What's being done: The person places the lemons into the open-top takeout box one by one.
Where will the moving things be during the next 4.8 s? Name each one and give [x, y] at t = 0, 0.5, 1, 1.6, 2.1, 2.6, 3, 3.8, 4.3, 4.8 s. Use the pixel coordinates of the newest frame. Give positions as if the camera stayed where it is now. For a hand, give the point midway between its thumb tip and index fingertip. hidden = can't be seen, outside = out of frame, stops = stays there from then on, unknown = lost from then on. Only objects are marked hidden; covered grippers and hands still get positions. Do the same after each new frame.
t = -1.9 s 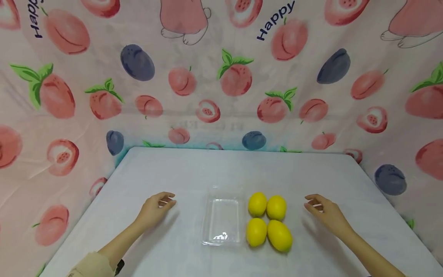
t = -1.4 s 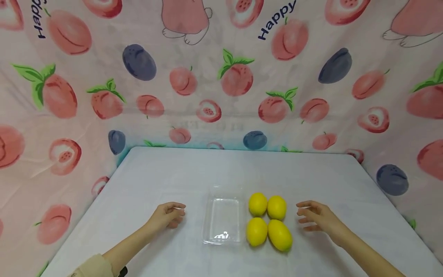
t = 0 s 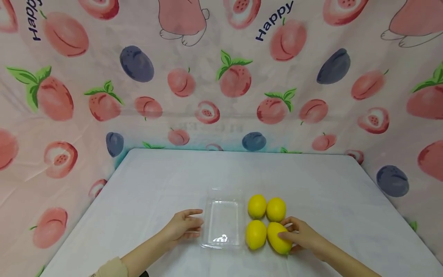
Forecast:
yellow lemon: [279, 239] [280, 238] [283, 232] [278, 220] [265, 211] [250, 204] [237, 202] [222, 204] [219, 205] [218, 206]
right hand: [279, 229] [280, 228] [286, 222] [280, 211] [266, 201] [249, 197] [237, 195] [222, 197] stops

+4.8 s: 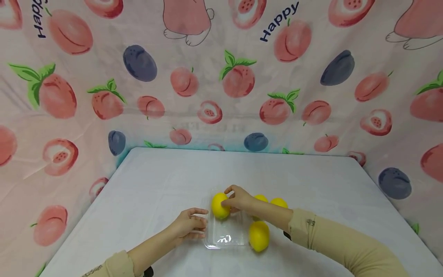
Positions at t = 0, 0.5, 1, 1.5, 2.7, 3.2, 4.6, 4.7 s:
right hand: [224, 199] [230, 197] [239, 198] [256, 200] [294, 199] [293, 199] [278, 202] [278, 202]

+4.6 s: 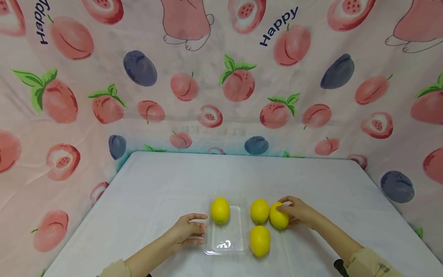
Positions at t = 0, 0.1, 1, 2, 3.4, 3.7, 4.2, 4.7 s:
yellow lemon: [279, 215] [279, 215] [282, 209] [266, 199] [225, 222] [223, 226] [220, 232] [219, 234]
right hand: [279, 206] [279, 206] [283, 199] [266, 188] [224, 211] [223, 215] [220, 221] [220, 225]

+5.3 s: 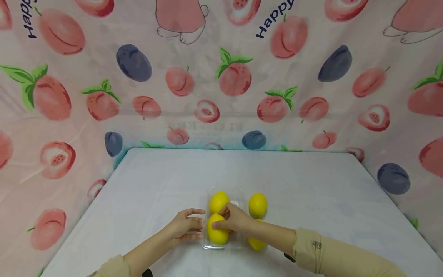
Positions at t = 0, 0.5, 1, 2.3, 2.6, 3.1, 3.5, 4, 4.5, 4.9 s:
right hand: [217, 220] [220, 218] [223, 215] [244, 195] [255, 192] [264, 188] [270, 191] [262, 196] [259, 198] [260, 193]

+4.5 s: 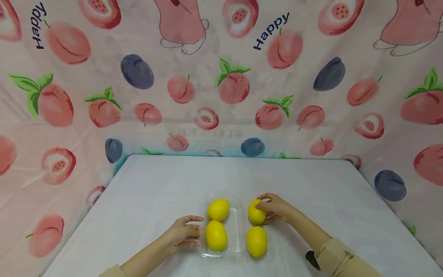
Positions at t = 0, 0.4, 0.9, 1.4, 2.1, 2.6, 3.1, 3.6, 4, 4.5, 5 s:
yellow lemon: [257, 212] [258, 208] [260, 204] [256, 202] [249, 197] [242, 200] [237, 203] [234, 205] [234, 207] [232, 209] [232, 210]
right hand: [257, 203] [259, 199] [260, 195] [256, 192] [249, 187] [241, 192] [232, 196] [229, 199] [228, 201] [229, 205] [227, 206]

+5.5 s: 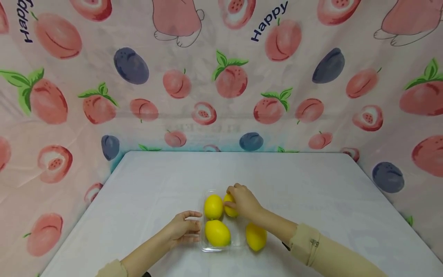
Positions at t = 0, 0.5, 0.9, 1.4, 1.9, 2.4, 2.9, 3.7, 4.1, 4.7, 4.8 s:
right hand: [227, 199] [232, 196] [236, 197] [244, 200] [252, 207] [259, 216] [257, 222] [255, 227] [258, 226] [259, 220] [259, 219]

